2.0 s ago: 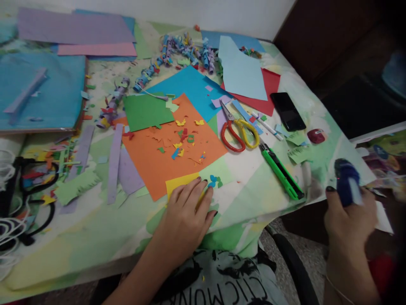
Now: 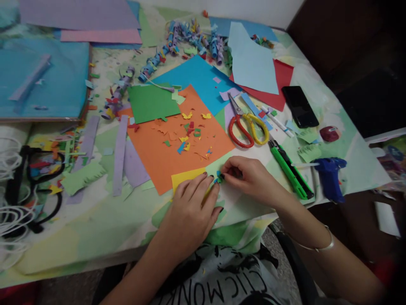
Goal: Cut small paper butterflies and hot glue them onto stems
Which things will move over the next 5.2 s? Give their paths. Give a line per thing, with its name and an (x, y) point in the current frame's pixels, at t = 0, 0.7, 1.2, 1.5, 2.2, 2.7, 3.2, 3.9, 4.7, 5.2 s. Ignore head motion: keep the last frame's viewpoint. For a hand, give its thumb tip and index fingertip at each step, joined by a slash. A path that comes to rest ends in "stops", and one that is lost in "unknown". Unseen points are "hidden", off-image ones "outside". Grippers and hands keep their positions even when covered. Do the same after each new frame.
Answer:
blue paper butterfly: (218, 176) (218, 175) (218, 168) (208, 146) (215, 141) (217, 140) (214, 143) (210, 148) (208, 156) (212, 160)
green paper butterfly: (219, 180) (219, 179) (219, 171) (211, 149) (217, 142) (218, 143) (215, 146) (213, 151) (214, 160) (216, 163)
left hand: (219, 206)/(219, 187) (219, 206)/(219, 186) (210, 193)/(206, 174) (207, 161)/(207, 149) (203, 152)/(208, 154) (206, 150)/(209, 152) (210, 150)/(210, 156) (211, 153)/(210, 157) (210, 162)/(209, 165) (213, 165)/(213, 169)
right hand: (227, 175)/(224, 177) (226, 175)/(225, 178) (227, 168)/(226, 169) (221, 149)/(218, 150) (221, 143)/(229, 127) (224, 139)/(231, 124) (221, 139)/(227, 126) (219, 143)/(225, 132) (221, 150)/(215, 149) (223, 153)/(219, 146)

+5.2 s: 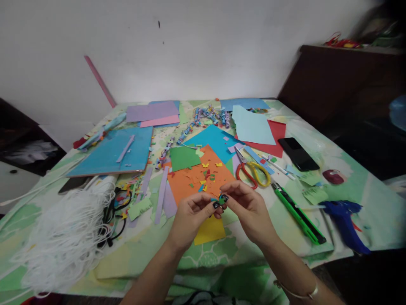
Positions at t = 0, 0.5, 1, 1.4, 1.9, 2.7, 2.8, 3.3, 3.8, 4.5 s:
blue paper butterfly: (219, 200) (219, 204) (215, 204) (212, 205) (210, 206) (210, 206) (211, 207) (213, 209) (215, 209) hidden
green paper butterfly: (221, 202) (221, 206) (217, 207) (214, 207) (211, 208) (211, 208) (211, 209) (214, 211) (215, 211) hidden
left hand: (220, 203)/(221, 206) (221, 207)/(219, 208) (213, 205)/(215, 209) (210, 205)/(212, 209) (205, 205)/(207, 208) (204, 205)/(208, 208) (206, 207)/(208, 209) (209, 208)/(210, 212) (209, 209)/(211, 211) (164, 171)/(172, 170)
right hand: (224, 196)/(223, 192) (226, 201)/(224, 197) (223, 203)/(223, 199) (219, 206)/(220, 201) (217, 206)/(217, 201) (216, 206)/(217, 201) (217, 206)/(217, 201) (217, 208)/(218, 203) (217, 209)/(218, 204) (241, 166)/(232, 165)

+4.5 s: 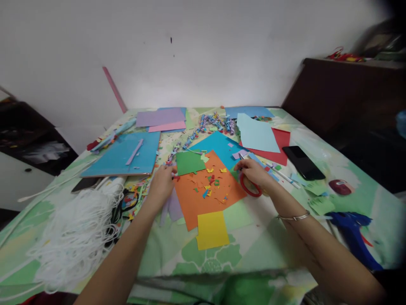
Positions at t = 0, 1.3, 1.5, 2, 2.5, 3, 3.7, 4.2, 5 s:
yellow paper butterfly: (223, 170) (221, 170) (221, 189) hidden hidden hidden (211, 217) (210, 217) hidden
red paper butterfly: (176, 179) (186, 177) (195, 188) (210, 203) (213, 217) (212, 215) (211, 213) (209, 215) (220, 199)
left hand: (170, 175)/(178, 174) (184, 174)/(181, 174) (196, 181)/(192, 181) (212, 202)/(213, 199) (218, 215)/(214, 210) (231, 211)/(226, 208) (209, 177)/(210, 179) (193, 195)/(194, 187) (220, 205)/(219, 205)
right hand: (245, 172)/(236, 171) (228, 170)/(226, 169) (227, 184)/(225, 183) (220, 206)/(211, 209) (231, 205)/(228, 199) (257, 188)/(245, 188) (295, 177)/(281, 176) (215, 214)/(214, 212) (221, 205)/(222, 200)

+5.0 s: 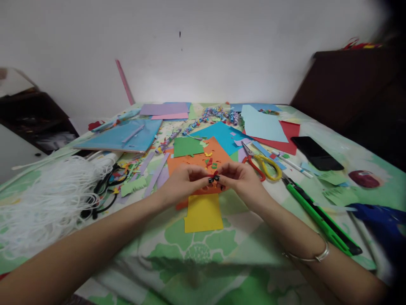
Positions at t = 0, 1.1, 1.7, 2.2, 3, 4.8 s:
blue hot glue gun: (382, 224) (382, 224) (382, 224) (382, 224) (387, 230) hidden
yellow paper butterfly: hidden (216, 179) (215, 178) (219, 194) (246, 230) (246, 230)
red paper butterfly: (215, 175) (215, 176) (216, 176) (221, 190) (239, 230) hidden
left hand: (214, 180)/(213, 183) (217, 182)/(217, 178) (213, 179)/(214, 180) (220, 194)/(219, 198) (224, 227)/(228, 217) (234, 225)/(239, 226)
right hand: (215, 178)/(217, 175) (217, 174)/(218, 172) (223, 163)/(222, 165) (245, 156)/(245, 155) outside unknown

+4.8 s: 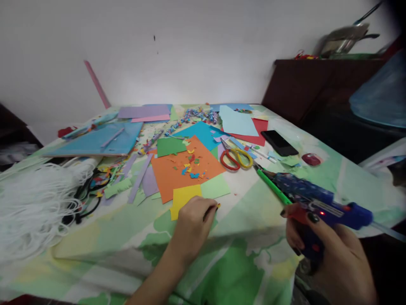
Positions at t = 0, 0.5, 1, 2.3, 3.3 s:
blue hot glue gun: hidden (278, 216) (273, 219) (277, 244) (280, 246)
left hand: (214, 206)/(219, 206) (219, 210)/(222, 206) (214, 203)/(220, 204) (213, 221)/(220, 225) (211, 221)/(218, 223)

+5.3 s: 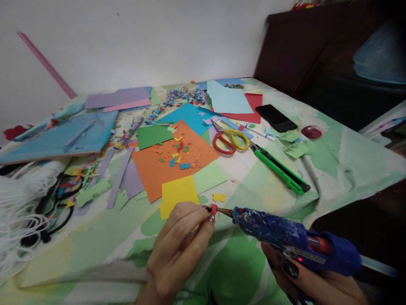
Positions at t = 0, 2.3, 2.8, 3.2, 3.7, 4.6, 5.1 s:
blue hot glue gun: hidden hidden (354, 177) (326, 164) (329, 170) stops
red paper butterfly: (214, 209) (215, 214) (210, 199) (214, 191) (217, 192) (218, 198) (219, 198)
left hand: (208, 219)/(219, 227) (205, 225)/(213, 226) (200, 202)/(206, 207) (210, 193)/(212, 191) (215, 191)/(217, 190) (214, 196)/(218, 197) (215, 198)/(217, 197)

